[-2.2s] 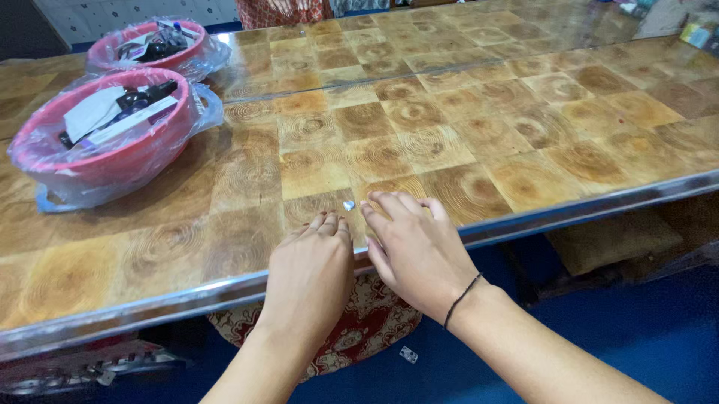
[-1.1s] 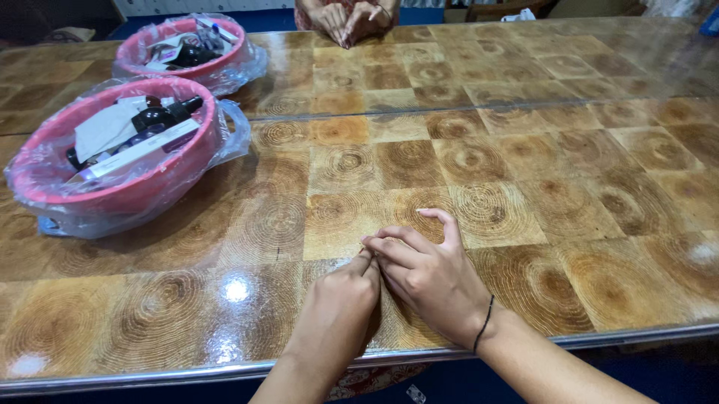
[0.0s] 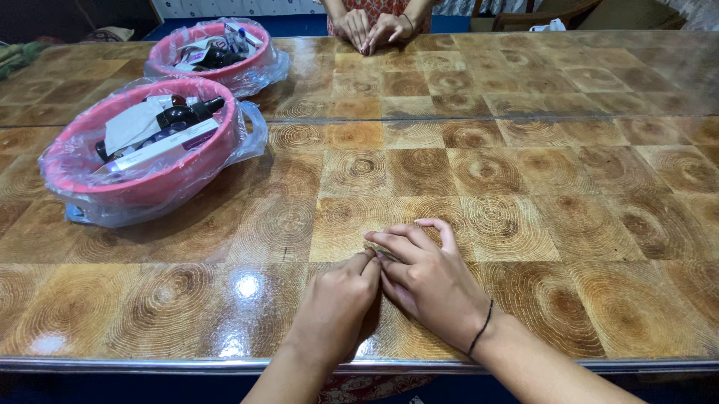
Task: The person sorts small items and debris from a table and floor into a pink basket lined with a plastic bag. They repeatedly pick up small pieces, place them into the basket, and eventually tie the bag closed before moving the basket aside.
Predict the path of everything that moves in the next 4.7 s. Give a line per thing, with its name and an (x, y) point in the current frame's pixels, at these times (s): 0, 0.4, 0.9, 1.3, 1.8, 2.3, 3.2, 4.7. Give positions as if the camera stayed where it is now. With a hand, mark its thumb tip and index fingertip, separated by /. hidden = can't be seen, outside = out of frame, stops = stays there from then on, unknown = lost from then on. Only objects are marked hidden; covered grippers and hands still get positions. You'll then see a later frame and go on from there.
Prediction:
left hand: (365, 292)/(371, 268) (365, 273)/(368, 263) (347, 242)/(344, 238) (268, 206)/(264, 200) (306, 200)/(302, 200) (374, 243)/(372, 210) (392, 278)/(379, 248) (351, 271)/(351, 253)
right hand: (380, 282)/(378, 267) (374, 265)/(371, 249) (356, 247)/(357, 240) (285, 208)/(286, 200) (307, 181)/(310, 173) (405, 232)/(400, 214) (409, 285)/(404, 249) (361, 272)/(357, 260)

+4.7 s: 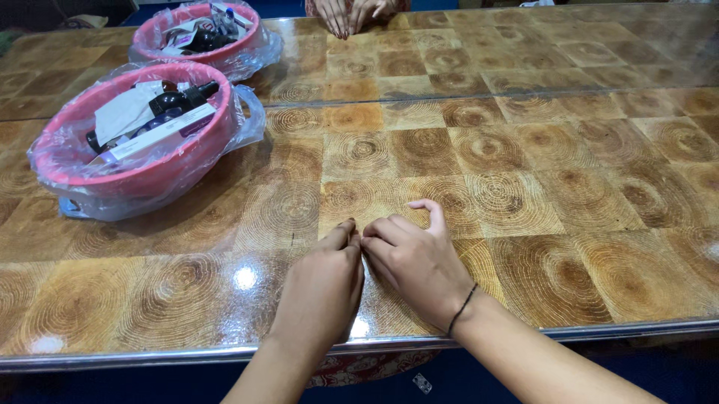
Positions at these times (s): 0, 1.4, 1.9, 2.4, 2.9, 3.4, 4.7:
left hand: (358, 256)/(356, 237) (252, 168)/(248, 165) (156, 110)/(152, 113) (150, 122)/(135, 111) (160, 115)/(124, 61) (225, 187)/(169, 122) outside/(202, 364)
right hand: (369, 256)/(363, 245) (253, 159)/(252, 151) (155, 104)/(152, 94) (145, 106)/(144, 94) (164, 114)/(140, 47) (230, 194)/(202, 111) outside/(265, 349)

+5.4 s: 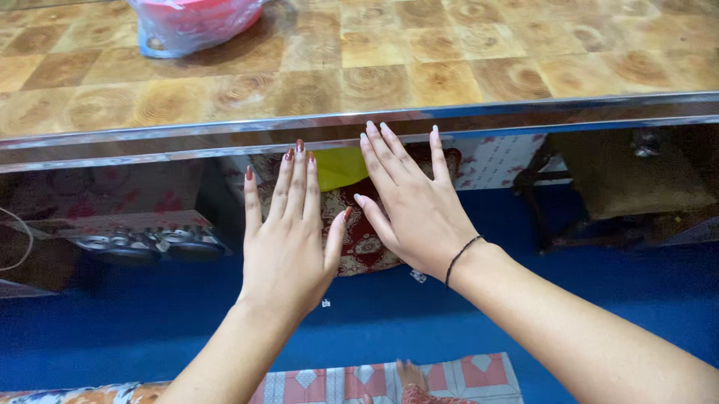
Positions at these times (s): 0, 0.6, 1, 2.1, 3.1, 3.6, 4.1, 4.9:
larger rectangular silver blister pack: (418, 275) (418, 275) (418, 275) (418, 275) (418, 275) (418, 275) (424, 219) (430, 246)
left hand: (344, 214)/(306, 155) (416, 230)/(382, 187) (448, 263)/(424, 232) (447, 257)/(434, 239) (431, 260)/(423, 253) (425, 258)/(417, 253) (426, 259)/(417, 256) (434, 265)/(423, 263)
right hand: (361, 201)/(367, 137) (421, 223)/(421, 175) (458, 260)/(457, 225) (482, 258)/(481, 238) (452, 256)/(454, 244) (438, 248)/(444, 238) (427, 222)/(434, 211) (439, 244)/(436, 240)

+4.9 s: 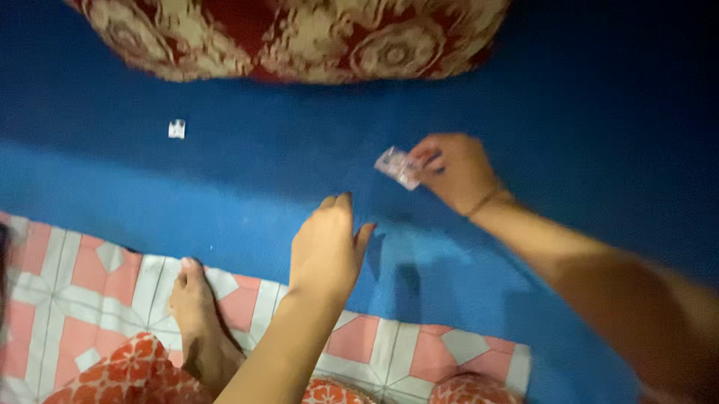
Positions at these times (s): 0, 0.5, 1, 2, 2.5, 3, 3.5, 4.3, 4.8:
larger rectangular silver blister pack: (399, 167) (393, 196) (396, 231) hidden hidden hidden hidden hidden hidden
left hand: (370, 230)/(346, 217) (379, 218)/(366, 216) (375, 330)/(366, 289) unknown
right hand: (413, 172)/(412, 159) (411, 220)/(408, 203) (453, 392)/(451, 328) unknown

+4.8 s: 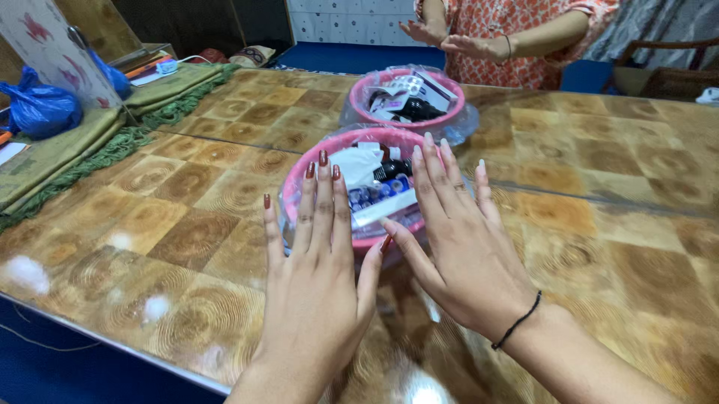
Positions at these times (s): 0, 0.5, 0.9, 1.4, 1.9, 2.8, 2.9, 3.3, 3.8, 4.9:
left hand: (380, 250)/(331, 176) outside/(363, 328) outside outside unknown
right hand: (391, 229)/(422, 148) (456, 400)/(504, 297) outside outside unknown

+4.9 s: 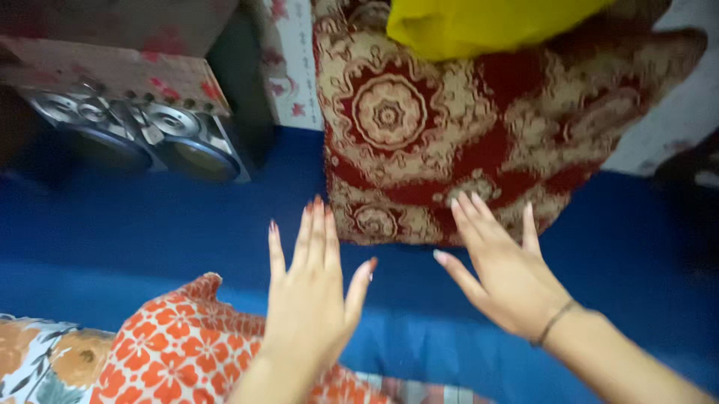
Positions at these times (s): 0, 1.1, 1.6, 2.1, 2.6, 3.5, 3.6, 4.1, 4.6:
small square silver blister pack: (340, 289) (340, 289) (340, 289) (340, 289) (400, 213) (390, 254) (385, 247) (243, 246) hidden
left hand: (370, 263)/(322, 208) (361, 266)/(345, 245) (375, 243)/(361, 223) (376, 241)/(361, 231) (384, 271)/(366, 271) (372, 272)/(359, 260) (364, 271)/(353, 256) (226, 270)/(230, 232) unknown
right hand: (441, 260)/(455, 196) (439, 243)/(450, 221) (429, 237)/(437, 222) (406, 220)/(412, 188) (401, 217)/(407, 207) (404, 254)/(404, 247) (401, 248)/(400, 240) (250, 237)/(256, 219) unknown

